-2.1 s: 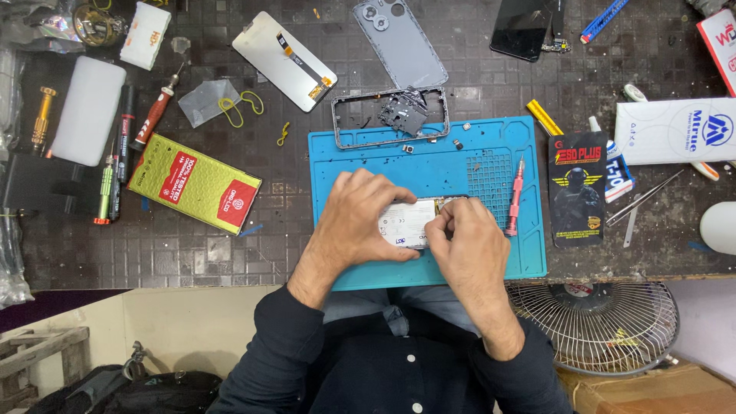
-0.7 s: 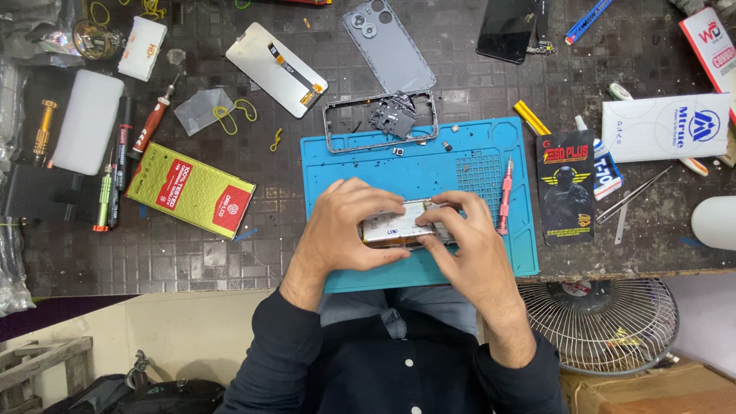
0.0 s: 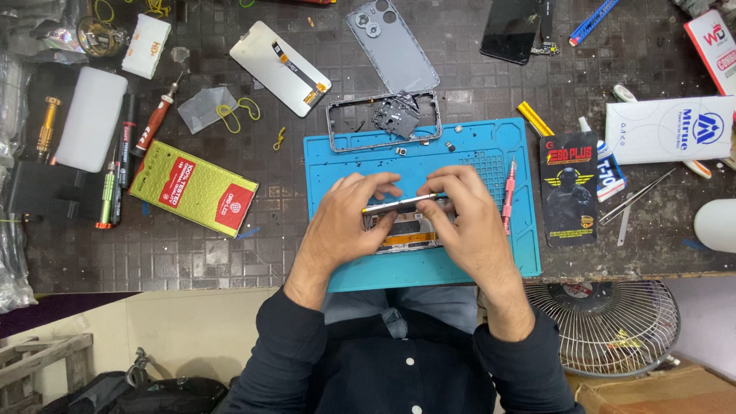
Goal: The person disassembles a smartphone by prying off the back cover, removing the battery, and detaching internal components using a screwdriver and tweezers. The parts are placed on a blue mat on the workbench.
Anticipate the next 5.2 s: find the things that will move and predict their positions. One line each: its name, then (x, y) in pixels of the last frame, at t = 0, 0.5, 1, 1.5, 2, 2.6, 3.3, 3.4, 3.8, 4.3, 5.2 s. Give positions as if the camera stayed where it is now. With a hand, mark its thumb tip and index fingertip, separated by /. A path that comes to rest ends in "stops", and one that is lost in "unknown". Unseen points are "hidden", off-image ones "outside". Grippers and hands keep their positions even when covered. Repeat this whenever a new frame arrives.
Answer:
white phone battery: (403, 206) (410, 195) (411, 190) (413, 190) (410, 196) (409, 195) (440, 175) (456, 164) (481, 146) (509, 127) (480, 112)
left hand: (391, 217)/(397, 179) (395, 217)/(396, 179) (398, 212)/(388, 183) (392, 208)/(385, 187) (388, 207)/(387, 190) (385, 207)/(387, 187) (387, 212)/(390, 194) stops
right hand: (421, 202)/(424, 190) (435, 191)/(435, 183) (437, 185)/(438, 180) (435, 188)/(438, 183) (430, 199)/(436, 190) (431, 196)/(437, 190) (468, 184)/(474, 181) (485, 178)/(489, 177) (496, 168)/(506, 167) (490, 168)/(499, 158) (489, 218)/(492, 221)

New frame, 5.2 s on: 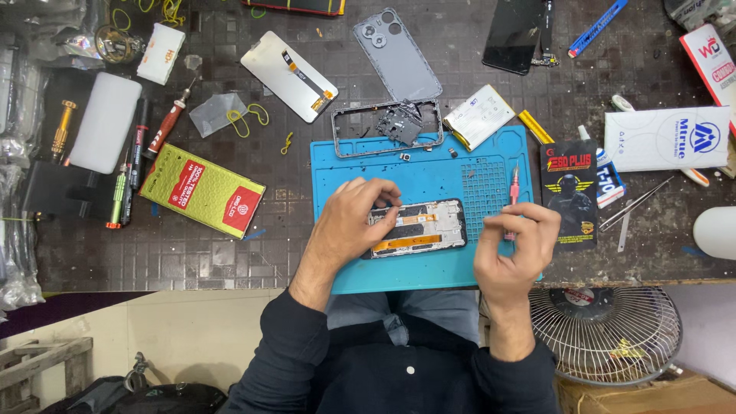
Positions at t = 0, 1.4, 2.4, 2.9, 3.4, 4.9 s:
phone chassis with orange flex cables: (414, 229) (414, 229) (417, 226) (415, 222) (395, 224) (404, 202)
pink screwdriver: (514, 191) (548, 200) stops
left hand: (399, 211)/(395, 197) (393, 201)/(388, 196) (418, 255)/(413, 202) (409, 254)/(406, 196) (400, 253)/(380, 193) (402, 235)/(389, 169)
right hand: (491, 219)/(494, 221) (541, 215)/(558, 205) (547, 215)/(552, 213) (554, 215)/(556, 217) (554, 218)/(569, 214) (554, 221)/(563, 217)

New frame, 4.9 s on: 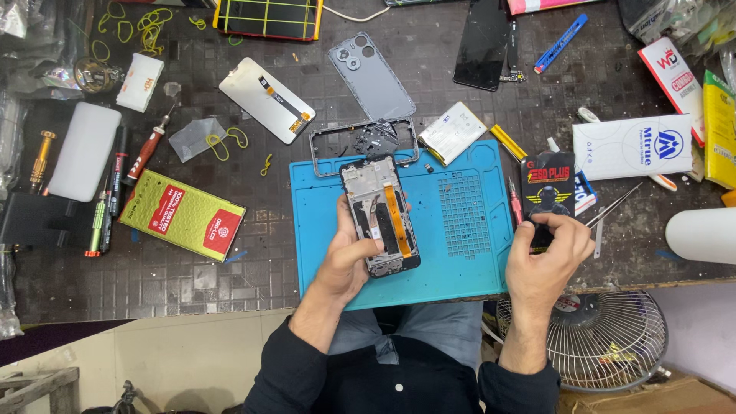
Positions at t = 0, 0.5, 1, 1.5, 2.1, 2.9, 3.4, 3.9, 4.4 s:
phone chassis with orange flex cables: (379, 216) (373, 216) (369, 224) (367, 224) (370, 252) (396, 241) stops
pink screwdriver: (515, 204) (515, 204) (515, 204) (515, 204) (515, 204) (515, 204) (515, 204) (530, 226) (483, 246)
left hand: (378, 249)/(364, 184) (341, 205)/(382, 185) (326, 202)/(381, 184) (321, 198)/(383, 186) (280, 247)/(337, 223) (324, 251)/(323, 215) (382, 279)/(356, 215) (389, 273)/(360, 214) (387, 271)/(359, 213)
right hand: (527, 226)/(534, 222) (527, 228)/(532, 227) (530, 228)/(535, 229) (431, 268)/(450, 246) (434, 266)/(437, 239) (470, 256)/(464, 243) (510, 247)/(537, 240) (538, 240)/(554, 242) (475, 256)/(506, 227)

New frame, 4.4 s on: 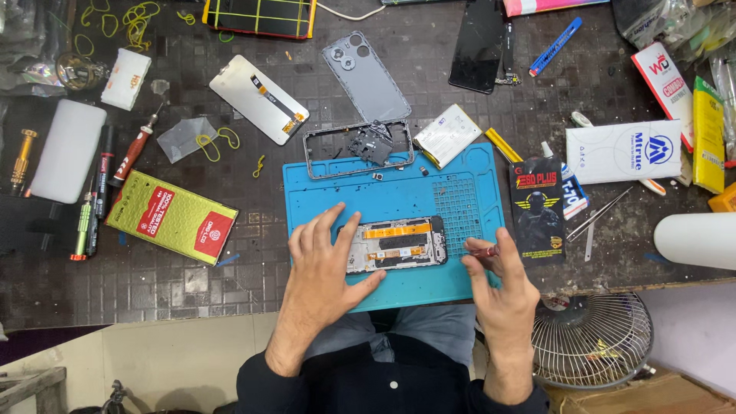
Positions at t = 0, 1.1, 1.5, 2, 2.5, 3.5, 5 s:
pink screwdriver: (483, 252) (473, 241) (472, 243) (455, 250) (458, 249) (459, 237) (456, 234)
left hand: (383, 274)/(354, 216) (384, 274)/(353, 215) (385, 275)/(355, 216) (385, 275)/(355, 215) (385, 276)/(355, 217) (370, 186)/(342, 141) outside
right hand: (470, 259)/(502, 230) (454, 247)/(504, 218) (455, 248)/(505, 224) (445, 253)/(470, 238) (446, 253)/(474, 234) (446, 243)/(480, 229) (435, 243)/(471, 232)

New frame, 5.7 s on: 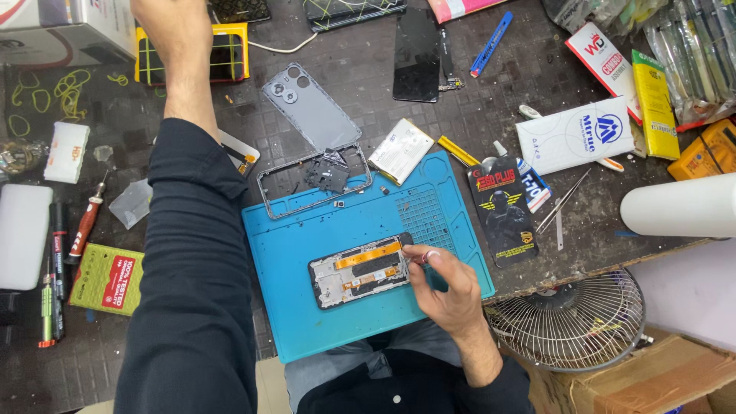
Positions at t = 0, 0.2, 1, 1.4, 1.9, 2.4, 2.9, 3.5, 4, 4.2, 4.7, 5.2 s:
pink screwdriver: (419, 258) (417, 261) (438, 261) (428, 271) (425, 269) (431, 266) (433, 265) stops
right hand: (409, 264)/(433, 253) (408, 265)/(427, 254) (424, 267)/(451, 255) (418, 271)/(441, 265) (423, 271)/(436, 263) (425, 272)/(445, 263) (429, 273)/(455, 260) (427, 269)/(450, 255) (430, 273)/(456, 258) (427, 267)/(452, 255) stops

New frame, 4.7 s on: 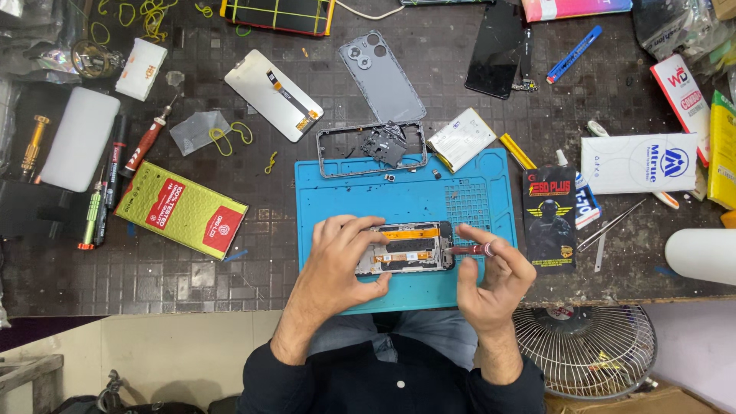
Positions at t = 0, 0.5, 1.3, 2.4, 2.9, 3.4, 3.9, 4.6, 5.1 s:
pink screwdriver: (471, 250) (471, 248) (479, 247) (478, 245) (462, 241) (452, 237) (463, 235) (454, 248) (457, 244)
left hand: (386, 279)/(382, 242) (386, 278)/(382, 243) (387, 280)/(382, 241) (391, 288)/(382, 278) (391, 283)/(380, 273) (385, 290)/(374, 281) stops
right hand: (460, 255)/(494, 244) (461, 252)/(494, 246) (471, 252)/(512, 240) (470, 248)/(503, 248) (461, 243)/(486, 233) (441, 247)/(474, 222) (447, 247)/(487, 222) (445, 251)/(473, 241) (448, 251)/(477, 241)

